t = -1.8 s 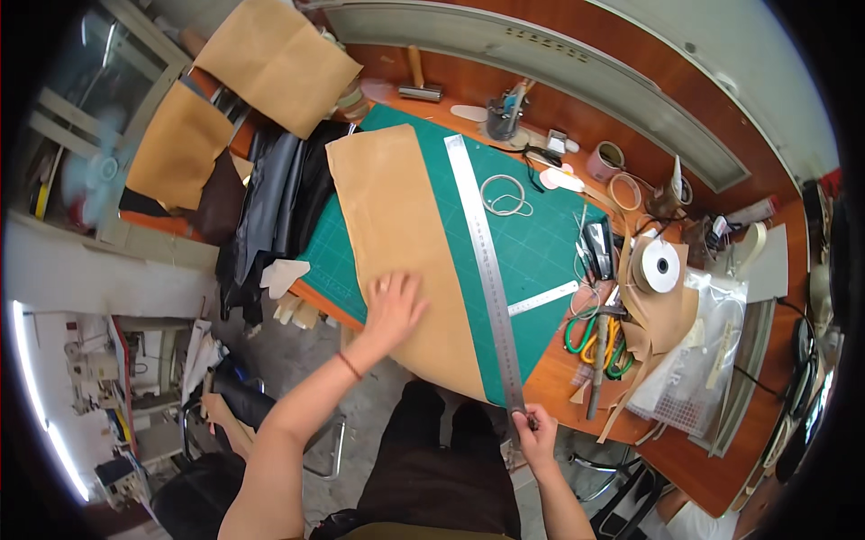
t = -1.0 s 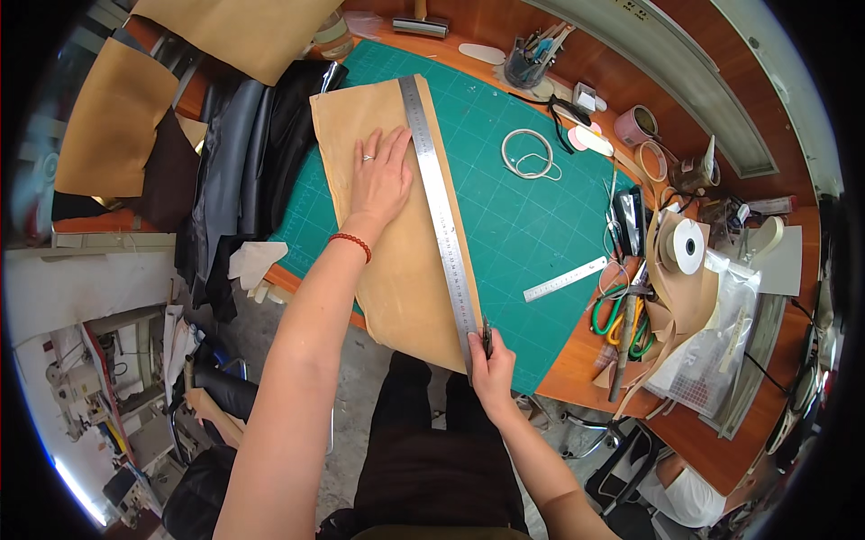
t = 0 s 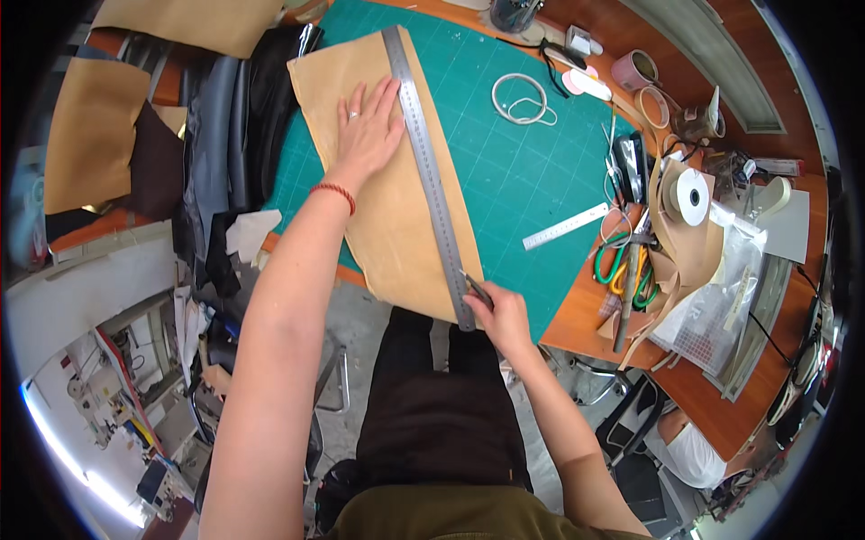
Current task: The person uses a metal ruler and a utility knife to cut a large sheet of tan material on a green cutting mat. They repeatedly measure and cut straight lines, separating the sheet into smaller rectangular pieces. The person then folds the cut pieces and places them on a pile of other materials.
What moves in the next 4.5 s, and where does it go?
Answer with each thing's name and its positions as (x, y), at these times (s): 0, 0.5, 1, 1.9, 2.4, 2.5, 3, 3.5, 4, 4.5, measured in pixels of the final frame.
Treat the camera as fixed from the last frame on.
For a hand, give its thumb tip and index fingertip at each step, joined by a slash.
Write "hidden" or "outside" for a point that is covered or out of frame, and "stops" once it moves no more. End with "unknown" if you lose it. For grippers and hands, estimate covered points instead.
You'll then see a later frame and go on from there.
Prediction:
short steel ruler: (566, 227) (566, 227) (566, 227) (563, 232) (496, 129) (459, 72) (444, 41) (441, 42) (537, 150) (526, 238)
black utility knife: (478, 290) (492, 299) (493, 299) (577, 223) (532, 123) (486, 61) (458, 34) (451, 34) (514, 152) (529, 219)
left hand: (398, 120)/(395, 82) (398, 119)/(394, 81) (403, 119)/(399, 84) (410, 118)/(399, 84) (407, 119)/(397, 81) (407, 119)/(398, 82) (410, 124)/(402, 86) (407, 125)/(397, 85) (388, 118)/(380, 83) (395, 101)/(385, 68)
right hand: (468, 298)/(477, 297) (479, 307)/(478, 288) (477, 301)/(488, 294) (581, 238)/(582, 223) (522, 134)/(528, 128) (486, 74)/(490, 67) (463, 41)/(462, 32) (461, 47)/(457, 34) (533, 174)/(547, 162) (530, 231)/(536, 224)

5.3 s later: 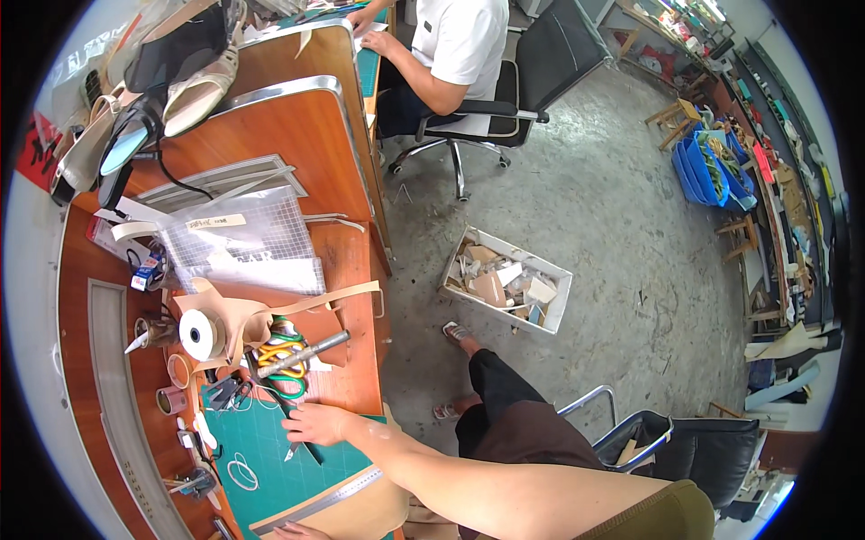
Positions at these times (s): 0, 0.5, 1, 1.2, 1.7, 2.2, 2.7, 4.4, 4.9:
short steel ruler: (309, 447) (311, 446) (313, 446) (313, 443) (309, 445) (303, 455) (304, 493) (360, 98) (407, 182)
left hand: (287, 523)/(275, 531) (287, 521)/(276, 527) (290, 521)/(276, 528) (291, 521)/(276, 528) (288, 522)/(273, 528) (351, 497)/(329, 512) (368, 467)/(345, 494) (464, 499)/(446, 504) (481, 466)/(478, 462)
right hand: (308, 436)/(296, 435) (310, 436)/(298, 433) (313, 436)/(299, 432) (312, 435)/(298, 432) (307, 434)/(295, 434) (300, 445)/(290, 443) (307, 474)/(308, 470) (366, 111)/(372, 108) (482, 294)/(482, 288)

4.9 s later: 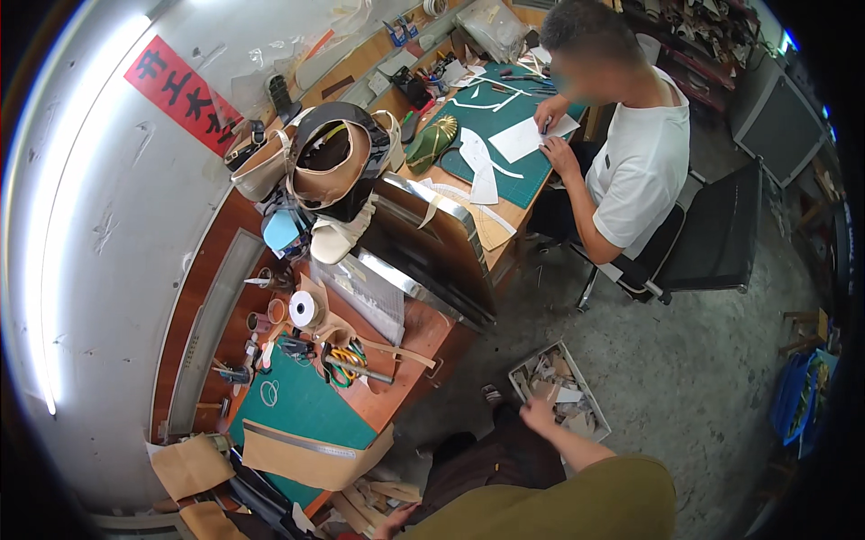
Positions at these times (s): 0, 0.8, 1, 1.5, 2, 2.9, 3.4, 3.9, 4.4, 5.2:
short steel ruler: (521, 290) (512, 407) (484, 403) (319, 415) (265, 411) (260, 414) (260, 415) (262, 414) (260, 414) (285, 413)
black utility knife: hidden hidden (494, 390) (313, 405) (257, 400) (251, 403) (253, 403) (254, 403) (253, 403) (269, 396)
left hand: (414, 507)/(417, 503) (425, 506)/(432, 509) (422, 517)/(435, 520) (288, 451)/(276, 449) (288, 446)/(266, 444) stops
right hand: (519, 405)/(524, 400) (528, 413)/(532, 407) (495, 396)/(494, 390) (315, 406)/(311, 403) (259, 400)/(256, 398) (253, 403)/(251, 401) (254, 403)/(251, 403) (255, 402)/(252, 402) (255, 402)/(252, 403) (272, 397)/(267, 398)

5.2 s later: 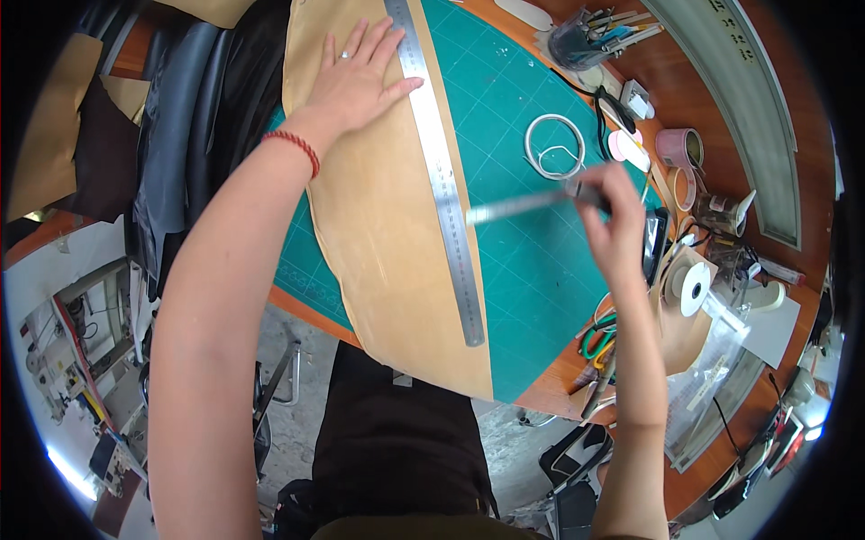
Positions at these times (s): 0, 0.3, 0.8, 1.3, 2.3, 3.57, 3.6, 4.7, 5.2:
long steel ruler: (441, 173) (447, 194) (447, 194) (447, 194) (442, 200) (423, 192) stops
short steel ruler: (526, 204) (527, 249) (521, 242) (524, 236) (531, 233) (497, 155) (485, 129) (443, 28) (473, 126)
black utility knife: (588, 196) (570, 247) (565, 243) (571, 236) (485, 312) (556, 136) (546, 109) (465, 8) (527, 107)
large tan leather sheet: (383, 186) (373, 205) stops
left hand: (414, 90)/(398, 31) (414, 111)/(394, 25) (401, 124)/(388, 22) unknown
right hand: (578, 195)/(580, 184) (565, 249)/(568, 239) (560, 246)/(564, 235) (565, 246)/(569, 234) (461, 328)/(488, 318) (548, 159)/(553, 145) (537, 124)/(542, 112) (477, 25)/(483, 16) (528, 117)/(529, 102)

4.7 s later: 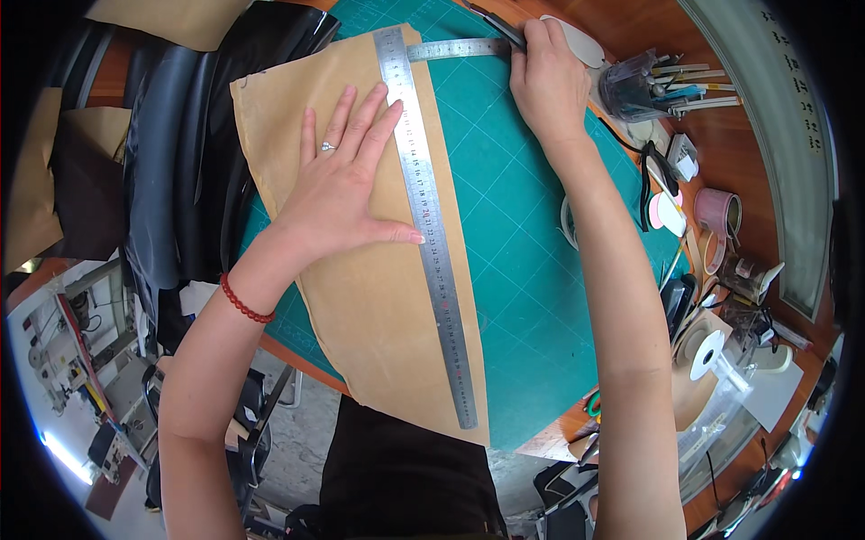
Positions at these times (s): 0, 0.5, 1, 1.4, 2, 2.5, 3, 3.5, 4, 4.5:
short steel ruler: (472, 47) (503, 184) (532, 301) (523, 283) (521, 287) (524, 289) (547, 277) (467, 53) (455, 60) (458, 61)
black utility knife: (500, 26) (570, 171) (568, 300) (557, 273) (555, 279) (558, 282) (596, 274) (501, 24) (484, 33) (486, 35)
left hand: (410, 238)/(398, 104) (413, 183)/(398, 58) (405, 173)/(384, 46) unknown
right hand: (513, 49)/(521, 38) (569, 181)/(575, 167) (566, 302)/(571, 294) (559, 285)/(563, 274) (556, 290)/(561, 279) (559, 292)/(563, 278) (582, 267)/(588, 259) (504, 47)/(517, 38) (494, 53)/(503, 41) (493, 55)/(504, 45)

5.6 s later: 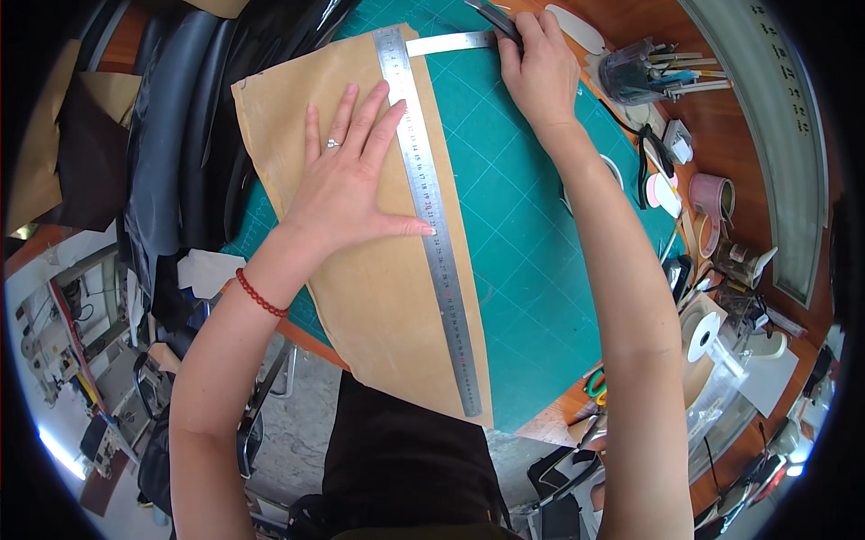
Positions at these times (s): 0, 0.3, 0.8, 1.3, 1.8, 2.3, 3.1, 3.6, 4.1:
short steel ruler: (465, 40) (511, 173) (520, 271) (514, 272) (539, 269) (577, 269) stops
black utility knife: (496, 18) (565, 136) (548, 231) (534, 229) (567, 232) (443, 43) (421, 26) (436, 116) (470, 271)
left hand: (422, 229)/(399, 106) (413, 193)/(395, 74) (397, 184)/(396, 64) (403, 194)/(382, 68) (403, 188)/(386, 66) (417, 157)/(402, 65) (421, 158)/(405, 52) stops
right hand: (502, 36)/(511, 28) (558, 149)/(565, 139) (550, 241)/(554, 230) (539, 241)/(544, 229) (572, 242)/(575, 227) (456, 71)/(454, 40) (437, 52)/(431, 18) (461, 173)/(453, 122) (483, 331)/(482, 278)

